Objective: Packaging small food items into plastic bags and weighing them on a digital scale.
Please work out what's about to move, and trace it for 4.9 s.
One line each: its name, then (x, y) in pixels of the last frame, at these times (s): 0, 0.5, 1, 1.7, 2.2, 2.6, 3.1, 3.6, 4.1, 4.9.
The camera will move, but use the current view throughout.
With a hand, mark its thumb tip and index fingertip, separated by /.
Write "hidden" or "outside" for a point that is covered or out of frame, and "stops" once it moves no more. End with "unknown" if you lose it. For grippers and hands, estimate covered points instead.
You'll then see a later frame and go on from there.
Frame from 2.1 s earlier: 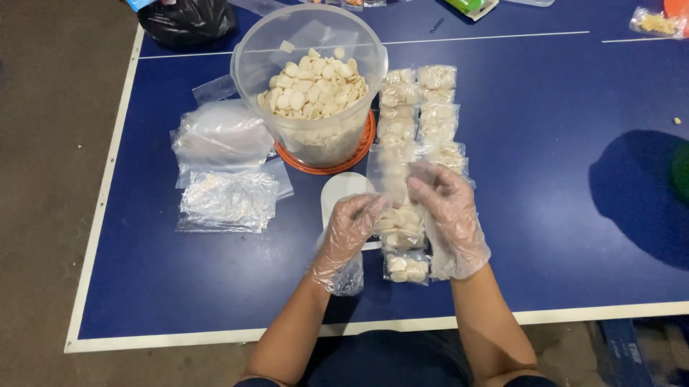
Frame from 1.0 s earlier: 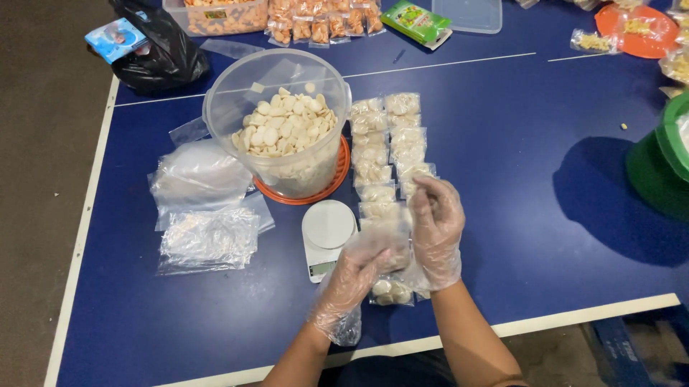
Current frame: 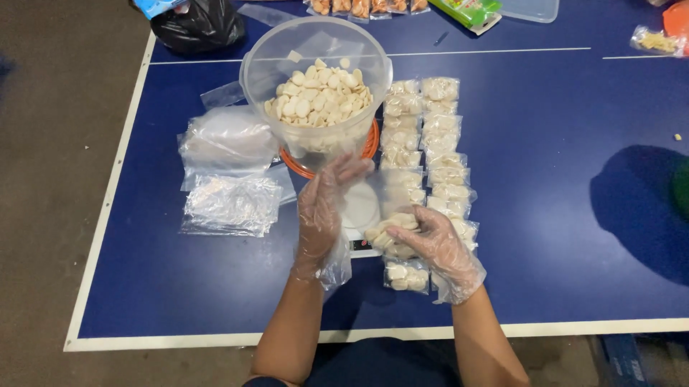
clear bag filled with white crackers: (392, 228) (406, 203) (403, 209) (406, 220) (403, 222) (403, 224) (390, 216) (400, 223) stops
left hand: (326, 174)/(352, 150) (405, 199)/(407, 194) (396, 201)/(396, 190) (399, 212)/(397, 206) (395, 209)/(399, 207) (397, 213)/(401, 206) (382, 206)/(382, 206) (382, 218)/(385, 211) (405, 240)/(396, 203) (408, 222)/(406, 199)
right hand: (378, 236)/(387, 221) (417, 190)/(411, 207) (407, 204)/(414, 201) (411, 210)/(416, 218) (403, 226)/(410, 213) (396, 221)/(402, 206) (406, 221)/(406, 191) (412, 217)/(409, 205) (412, 215)/(407, 203) (398, 227)/(393, 205)

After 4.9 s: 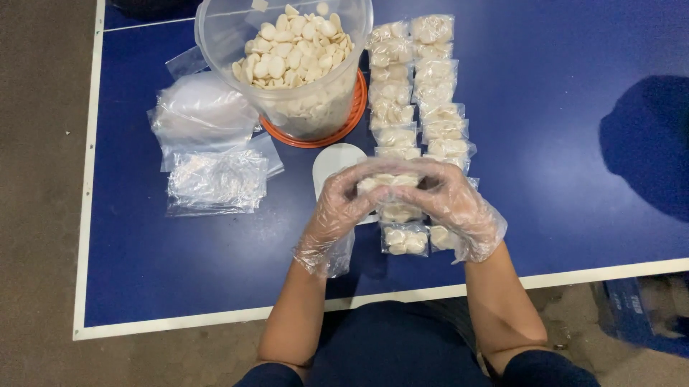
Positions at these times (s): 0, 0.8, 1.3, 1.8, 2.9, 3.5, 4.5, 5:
clear bag filled with white crackers: (388, 185) (386, 186) (405, 182) (405, 189) (438, 50) stops
left hand: (398, 188)/(395, 163) (401, 201)/(388, 166) (408, 190)/(393, 170) (409, 199)/(401, 178) (260, 199)/(258, 192) (243, 172)/(219, 171) (174, 194)/(167, 192) (164, 199)/(153, 194)
right hand: (389, 194)/(382, 170) (384, 207)/(383, 170) (400, 194)/(412, 185) (409, 210)/(429, 152) (450, 46)/(464, 44) (519, 92)/(513, 98) (529, 128)/(519, 129) (528, 134)/(520, 135)

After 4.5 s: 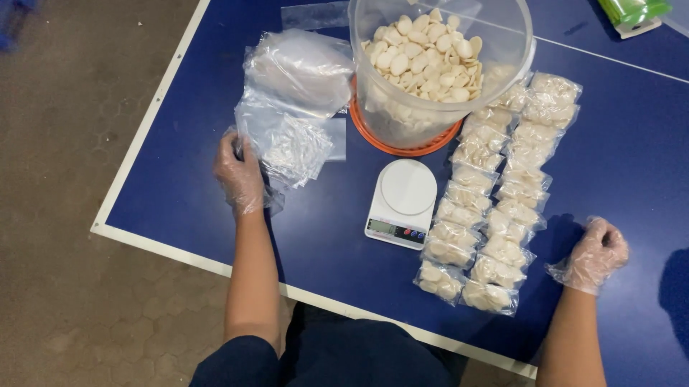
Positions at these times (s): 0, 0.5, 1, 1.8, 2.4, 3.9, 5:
stack of empty clear plastic bags: (284, 144) (282, 139) (307, 145) (391, 193) (422, 196) (326, 150) (326, 150)
single clear plastic bag: hidden hidden hidden hidden hidden (425, 216) (440, 222)
left hand: (244, 138)/(238, 134) (238, 140)/(228, 131) (266, 137)/(251, 122) (370, 168)/(370, 151) (430, 210)/(418, 177) (442, 210)/(445, 202) (455, 227)/(433, 219)
right hand: (602, 224)/(590, 220) (600, 231)/(591, 228) (528, 226)/(515, 227) (412, 193)/(399, 189) (404, 207)/(403, 209) (429, 224)/(439, 226) (461, 227)/(489, 216)

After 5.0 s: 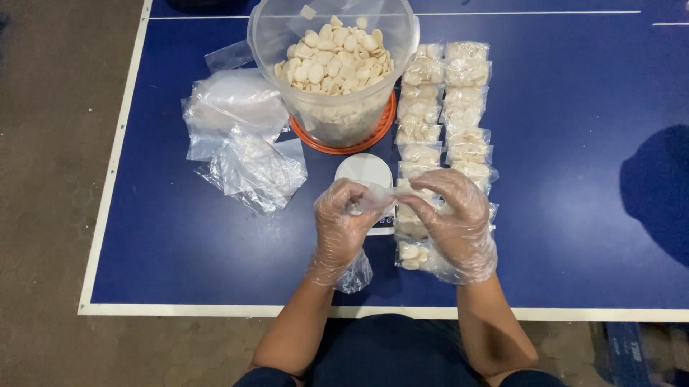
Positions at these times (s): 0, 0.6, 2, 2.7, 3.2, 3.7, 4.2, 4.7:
single clear plastic bag: (377, 201) (382, 220) (374, 238) (389, 244) (366, 260) (329, 252) (334, 226) (373, 185)
left hand: (395, 202)/(372, 201) (398, 199)/(389, 191) (377, 183)/(379, 193) (379, 179)/(384, 195) (402, 208)/(405, 212) (386, 217)/(395, 220) (365, 217)/(366, 213) (404, 247)/(370, 206)
right hand: (396, 199)/(413, 182) (409, 196)/(420, 170) (423, 189)/(420, 191) (417, 194)/(425, 188) (379, 260)/(377, 251) (384, 256)/(363, 243) (376, 253)/(361, 233) (405, 213)/(403, 183)

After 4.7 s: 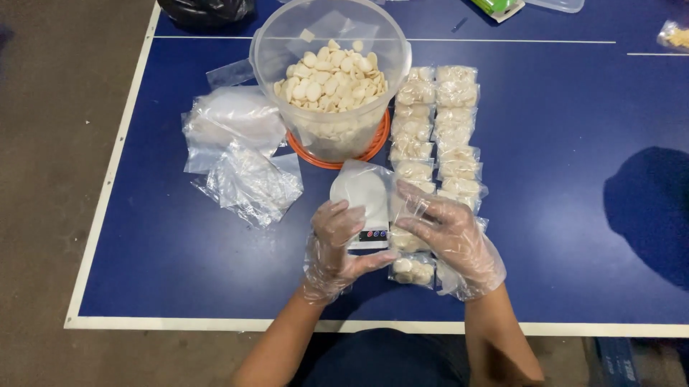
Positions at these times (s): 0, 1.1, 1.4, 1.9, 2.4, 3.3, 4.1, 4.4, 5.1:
single clear plastic bag: (368, 199) (362, 226) (298, 201) (301, 194) (303, 194) (305, 160) (304, 160) (308, 166) (313, 171)
handful of white crackers: hidden hidden hidden hidden hidden hidden (335, 85) (340, 73) (305, 158)
left hand: (397, 260)/(365, 220) (376, 238)/(378, 208) (314, 188)/(301, 178) (312, 190)/(301, 177) (313, 191)/(303, 176) (313, 152)/(306, 142) (313, 154)/(300, 141) (318, 160)/(301, 146) (327, 165)/(308, 148)
right hand: (398, 226)/(396, 198) (398, 221)/(383, 215) (392, 114)/(378, 110) (338, 117)/(320, 72) (343, 122)/(338, 110) (342, 100)/(328, 83) (338, 94)/(325, 86) (343, 70)/(331, 69) (317, 150)/(299, 140)

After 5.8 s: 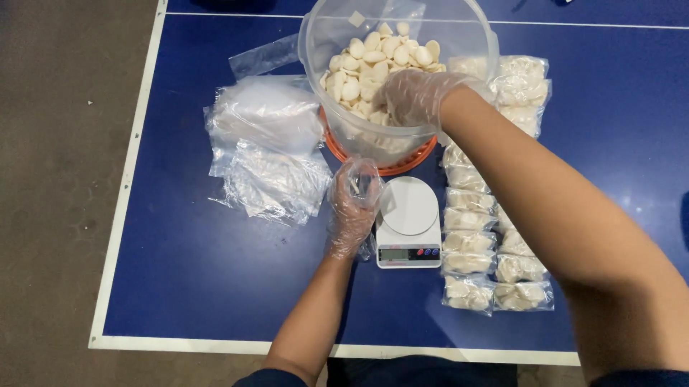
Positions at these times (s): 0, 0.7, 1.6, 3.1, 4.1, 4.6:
handful of white crackers: hidden (385, 82) (391, 188) hidden hidden hidden
handful of white crackers: hidden hidden hidden (370, 111) (369, 67) (364, 184)
right hand: (400, 110)/(382, 108) (379, 95)/(375, 88) (372, 187)/(363, 175) (383, 121)/(360, 118) (359, 63)/(359, 60) (379, 174)/(376, 170)

